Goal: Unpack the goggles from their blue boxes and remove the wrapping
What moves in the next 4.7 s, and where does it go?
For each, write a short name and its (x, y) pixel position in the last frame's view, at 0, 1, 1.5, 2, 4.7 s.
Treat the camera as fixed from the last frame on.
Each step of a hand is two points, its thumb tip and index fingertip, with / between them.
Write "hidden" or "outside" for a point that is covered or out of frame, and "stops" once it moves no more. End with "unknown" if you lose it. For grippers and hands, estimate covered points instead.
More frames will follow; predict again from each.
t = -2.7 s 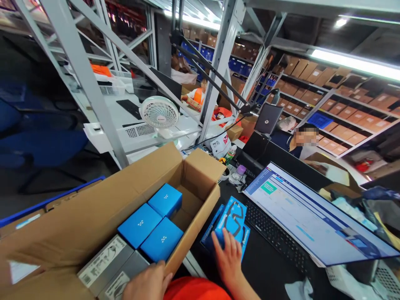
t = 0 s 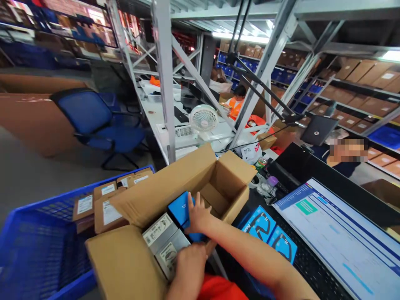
blue goggles box: (196, 229) outside (312, 294) (318, 281) (318, 281)
silver goggles box: (160, 232) (160, 232) (160, 232) (160, 232) (172, 213)
right hand: (186, 237)/(191, 194) outside outside (240, 251)/(233, 235) (174, 231)/(179, 202)

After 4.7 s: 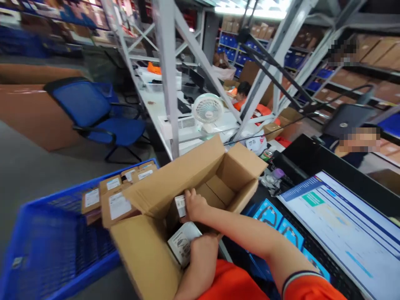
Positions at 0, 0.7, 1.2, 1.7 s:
silver goggles box: (179, 208) (309, 243) (284, 237) (289, 222)
long open cardboard carton: hidden (197, 193) (194, 200) (190, 208)
right hand: (181, 226)/(185, 197) (354, 252)/(327, 247) (297, 206)/(297, 209) (184, 249)/(179, 249)

